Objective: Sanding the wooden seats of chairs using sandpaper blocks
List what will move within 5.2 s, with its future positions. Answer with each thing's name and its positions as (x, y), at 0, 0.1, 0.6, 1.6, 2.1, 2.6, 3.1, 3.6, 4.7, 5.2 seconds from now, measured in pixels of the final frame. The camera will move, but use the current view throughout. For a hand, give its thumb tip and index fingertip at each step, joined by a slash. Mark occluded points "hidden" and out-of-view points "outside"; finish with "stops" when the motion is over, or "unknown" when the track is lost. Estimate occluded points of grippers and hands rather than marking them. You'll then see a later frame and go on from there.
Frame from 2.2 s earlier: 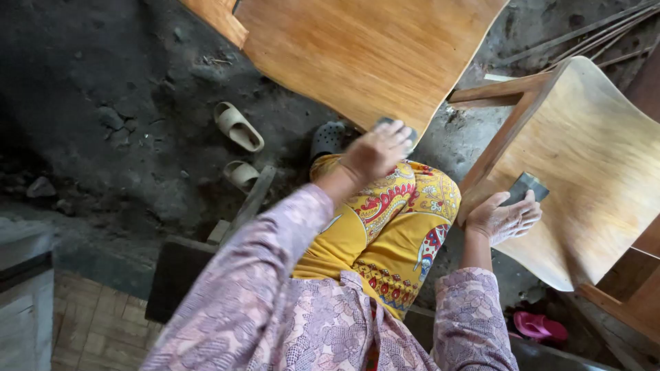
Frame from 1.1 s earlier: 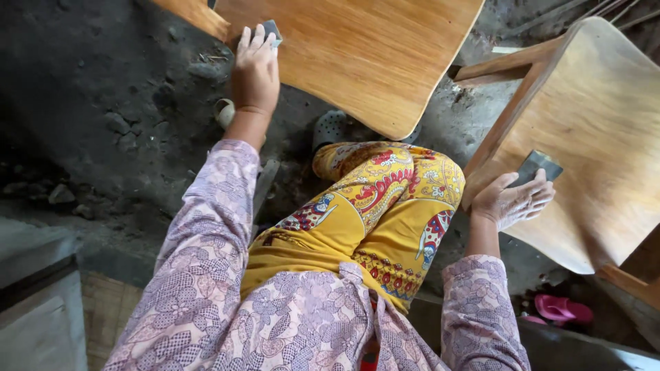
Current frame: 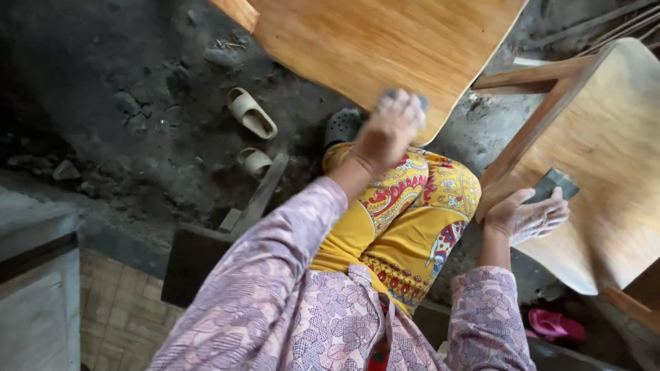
gray sanding block: (408, 104) (399, 106) (293, 42) (385, 104) (285, 40) (391, 98) (399, 98) (295, 11) (376, 30) outside
left hand: (400, 119)/(410, 106) (410, 126)/(412, 127) (314, 54)/(310, 36) (397, 128)/(400, 102) (294, 57)/(295, 42) (400, 118)/(409, 106) (408, 115)/(413, 95) (307, 29)/(309, 10) (375, 41)/(381, 42) (321, 10)/(334, 6)

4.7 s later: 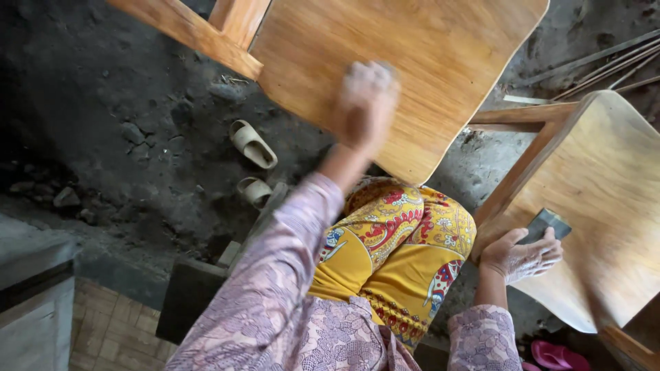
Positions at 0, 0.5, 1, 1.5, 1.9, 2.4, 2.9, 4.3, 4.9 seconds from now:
gray sanding block: (375, 74) (321, 43) (437, 142) (317, 82) (370, 125) (413, 152) (317, 54) (394, 110) (308, 132)
left hand: (374, 84)/(380, 85) (324, 54)/(335, 52) (438, 169)/(449, 160) (327, 85)/(316, 84) (374, 142)/(381, 144) (416, 176)/(427, 164) (323, 74)/(325, 51) (402, 127)/(407, 124) (288, 118)/(298, 119)

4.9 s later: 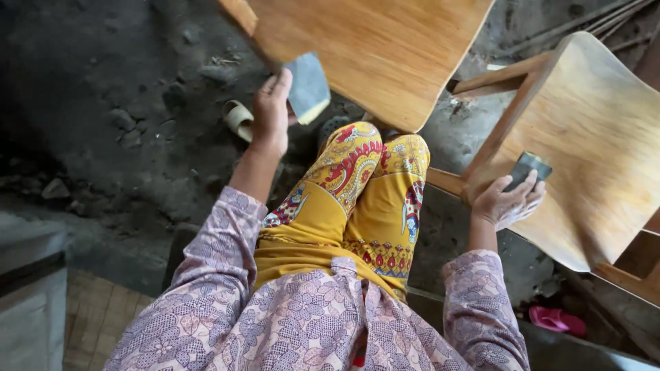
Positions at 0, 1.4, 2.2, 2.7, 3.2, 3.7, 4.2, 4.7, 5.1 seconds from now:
gray sanding block: (306, 88) (384, 175) (444, 190) (454, 178) (457, 79) (360, 77) (396, 107) (396, 128) (330, 187)
gray sanding block: (528, 172) (524, 190) stops
left hand: (287, 73)/(296, 76) (368, 174)/(364, 168) (344, 178)/(346, 166) (291, 186)/(294, 177) (264, 175)/(270, 170) (259, 167)/(263, 161) (266, 165)/(271, 157) (281, 175)/(285, 167) (322, 179)/(325, 167)
right hand: (508, 179)/(535, 173) (392, 189)/(393, 171) (443, 196)/(453, 185) (458, 181)/(470, 171) (453, 82)/(454, 60) (352, 99)/(346, 63) (397, 119)/(386, 94) (405, 121)/(407, 111) (335, 175)/(344, 155)

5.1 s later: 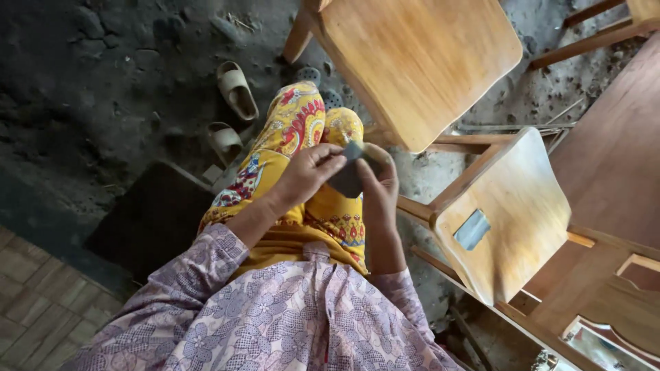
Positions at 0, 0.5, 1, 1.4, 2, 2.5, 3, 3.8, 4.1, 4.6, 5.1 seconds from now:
gray sanding block: (349, 170) (316, 205) (339, 138) (408, 128) (371, 60) (405, 128) (345, 28) (381, 84) (346, 30) (406, 122) (377, 73)
left hand: (346, 160)/(349, 151) (329, 186)/(331, 190) (292, 122)/(299, 121) (281, 90)/(279, 81) (277, 78)/(276, 83) (288, 78)/(285, 85) (284, 77)/(281, 83) (300, 79)/(297, 85) (302, 78)/(297, 83) (309, 88)/(306, 92) (310, 86)/(305, 72)
right hand: (358, 160)/(371, 146) (309, 225)/(317, 186) (351, 139)/(331, 128) (403, 134)/(402, 118) (354, 63)/(359, 46) (392, 136)/(396, 119) (327, 38)/(332, 17) (358, 96)/(367, 74) (326, 44)/(331, 18) (388, 136)/(393, 114) (357, 84)/(362, 61)

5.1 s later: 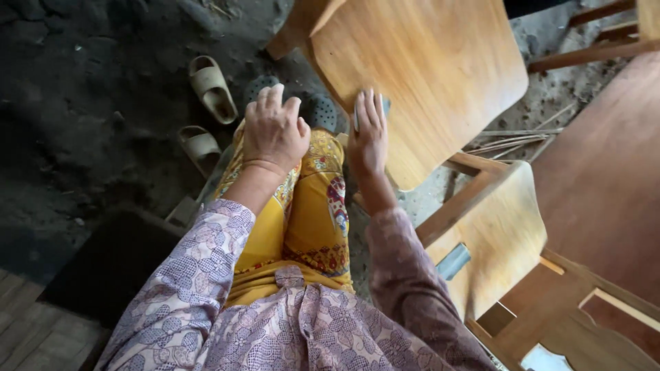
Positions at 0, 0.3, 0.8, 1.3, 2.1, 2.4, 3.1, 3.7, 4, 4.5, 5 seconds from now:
gray sanding block: (373, 108) (355, 56) (395, 151) (374, 103) (395, 148) (386, 130) (376, 111) (377, 113) (341, 48) (406, 164) (352, 85)
left hand: (299, 123)/(294, 109) (297, 116)/(291, 104) (301, 131)/(299, 126) (299, 125)/(299, 113) (304, 124)/(304, 86) (301, 115)/(292, 68) (304, 122)/(299, 77) (306, 119)/(303, 72) (301, 112)/(296, 66) (302, 123)/(300, 81) (296, 116)/(292, 69)
right hand: (351, 117)/(358, 93) (337, 66)/(341, 40) (374, 162)/(382, 140) (349, 112)/(356, 90) (373, 164)/(379, 138) (363, 144)/(370, 120) (354, 132)/(355, 103) (353, 130)/(359, 103) (318, 69)/(320, 35) (387, 173)/(392, 155) (327, 105)/(327, 79)

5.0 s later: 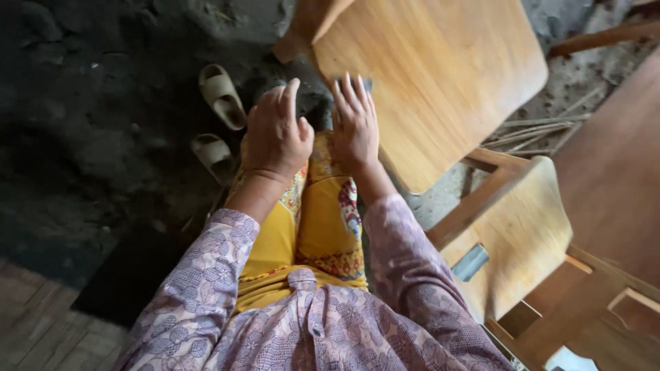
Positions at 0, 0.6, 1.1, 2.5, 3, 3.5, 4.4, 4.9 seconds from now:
gray sanding block: (358, 88) (403, 149) (392, 129) (424, 187) (429, 179) (434, 180) stops
wooden chair: (433, 74) (433, 74) (433, 74) (422, 74) (423, 64) (416, 65) (430, 77) (427, 77)
right hand: (333, 109)/(332, 83) (388, 162)/(383, 142) (372, 143)/(373, 122) (436, 180)/(425, 174) (435, 174)/(422, 171) (444, 168)/(427, 169) (440, 161)/(420, 167) (440, 162)/(421, 165)

